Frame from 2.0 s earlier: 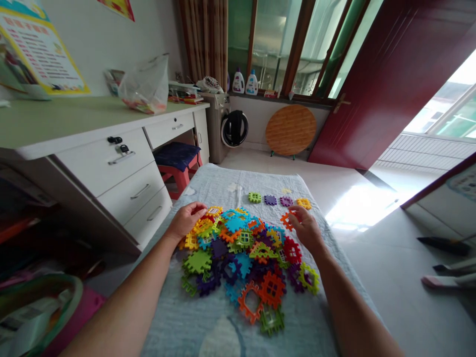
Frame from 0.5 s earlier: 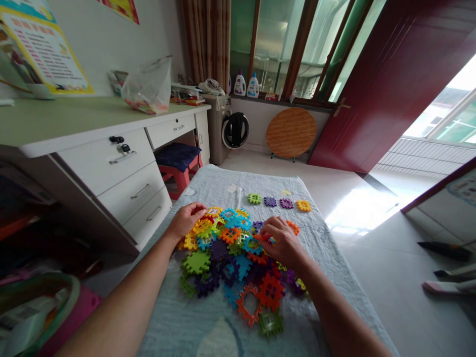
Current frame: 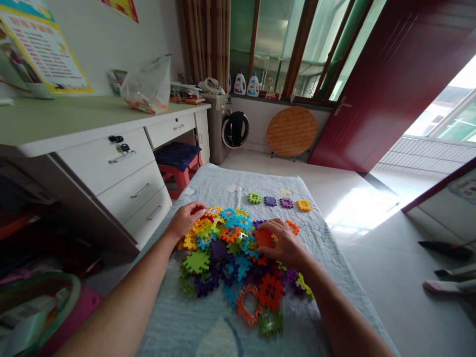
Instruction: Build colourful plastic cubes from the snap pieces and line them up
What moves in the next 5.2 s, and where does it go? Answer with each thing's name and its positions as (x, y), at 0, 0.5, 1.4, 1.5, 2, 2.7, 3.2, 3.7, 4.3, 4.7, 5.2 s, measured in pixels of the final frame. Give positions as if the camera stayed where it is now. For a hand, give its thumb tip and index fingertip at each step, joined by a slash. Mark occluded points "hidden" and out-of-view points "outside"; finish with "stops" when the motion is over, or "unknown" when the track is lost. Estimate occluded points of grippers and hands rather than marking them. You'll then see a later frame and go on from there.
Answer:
solid orange snap piece: (265, 238) (270, 242) (293, 225) (291, 226) (291, 227) (290, 226) (251, 200) (239, 197) stops
right hand: (262, 245)/(259, 229) (268, 249)/(268, 229) (296, 231)/(291, 214) (294, 233)/(289, 216) (289, 231)/(290, 216) (287, 231)/(293, 224) (250, 209)/(251, 197) (238, 205)/(239, 194) (238, 205)/(239, 195) (237, 203)/(239, 193) (235, 227)/(231, 218)

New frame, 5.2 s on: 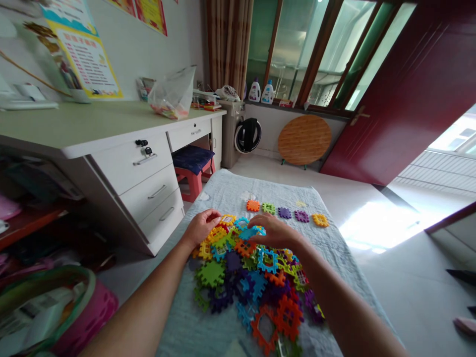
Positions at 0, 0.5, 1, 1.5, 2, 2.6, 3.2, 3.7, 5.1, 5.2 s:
light blue snap piece: (242, 223) (242, 223) (242, 223) (243, 223) (255, 237) (255, 252) (238, 197) (238, 202) stops
right hand: (252, 239)/(247, 230) (258, 255)/(254, 247) (260, 250)/(253, 241) (249, 232)/(239, 216) (251, 246)/(247, 229) (253, 265)/(246, 246) (236, 205)/(237, 192) (239, 196)/(241, 190) (252, 211)/(251, 200) (273, 220)/(270, 210)

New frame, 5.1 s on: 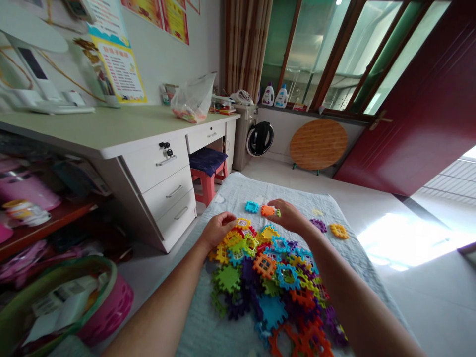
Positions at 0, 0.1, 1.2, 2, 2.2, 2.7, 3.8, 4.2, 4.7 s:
yellow window snap piece: (242, 223) (242, 223) (231, 217) (227, 230) (229, 230) (228, 230) (229, 215) (229, 214) (235, 207)
left hand: (236, 222)/(237, 221) (237, 224)/(238, 218) (226, 227)/(239, 213) (220, 239)/(237, 225) (224, 239)/(240, 224) (222, 240)/(240, 228) (226, 226)/(234, 208) (226, 224)/(231, 212) (232, 215)/(236, 206)
right hand: (268, 217)/(266, 206) (291, 228)/(287, 217) (320, 250)/(316, 243) stops

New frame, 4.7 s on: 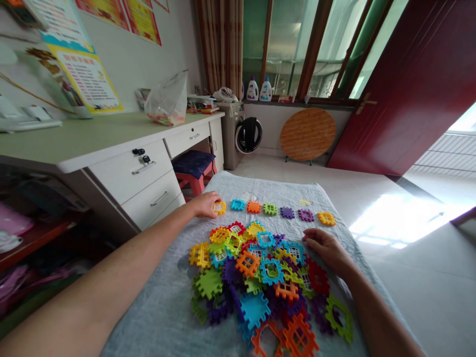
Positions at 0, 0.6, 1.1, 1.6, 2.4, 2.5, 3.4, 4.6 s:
left hand: (215, 216)/(220, 206) (216, 207)/(224, 202) (216, 206)/(224, 203) (213, 209)/(225, 192) (215, 229)/(218, 226) (216, 229)/(218, 227) (225, 245)/(235, 245) (217, 245)/(220, 237)

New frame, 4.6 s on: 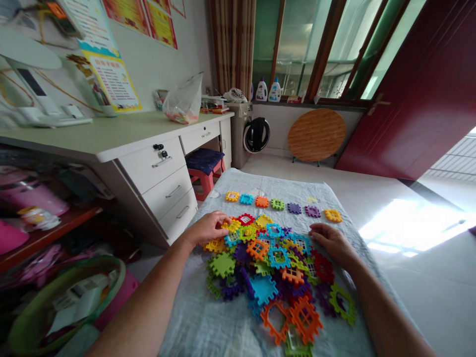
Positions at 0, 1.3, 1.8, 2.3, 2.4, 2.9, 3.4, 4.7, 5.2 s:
lime green snap piece: (242, 230) (242, 230) (234, 230) (238, 224) (234, 229) (231, 230) (231, 228) (217, 207) (217, 208)
left hand: (229, 232)/(231, 226) (231, 237)/(236, 221) (238, 242)/(247, 225) (242, 223)/(246, 224) (236, 218)/(240, 220) (234, 240)/(238, 220) (231, 236)/(237, 220) (213, 214)/(223, 200) (211, 216)/(219, 207)

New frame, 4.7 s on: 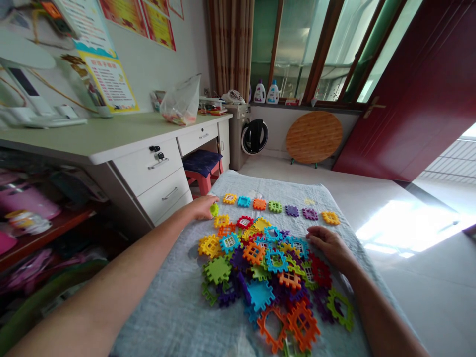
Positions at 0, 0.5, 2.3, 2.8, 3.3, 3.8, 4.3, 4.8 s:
lime green snap piece: (214, 209) (214, 210) (218, 196) stops
left hand: (210, 216)/(220, 202) (208, 218)/(216, 209) (210, 202)/(222, 190) (209, 198)/(218, 192) (226, 206)/(236, 197) (227, 205)/(233, 200) (226, 205)/(236, 195) (224, 225)/(228, 218)

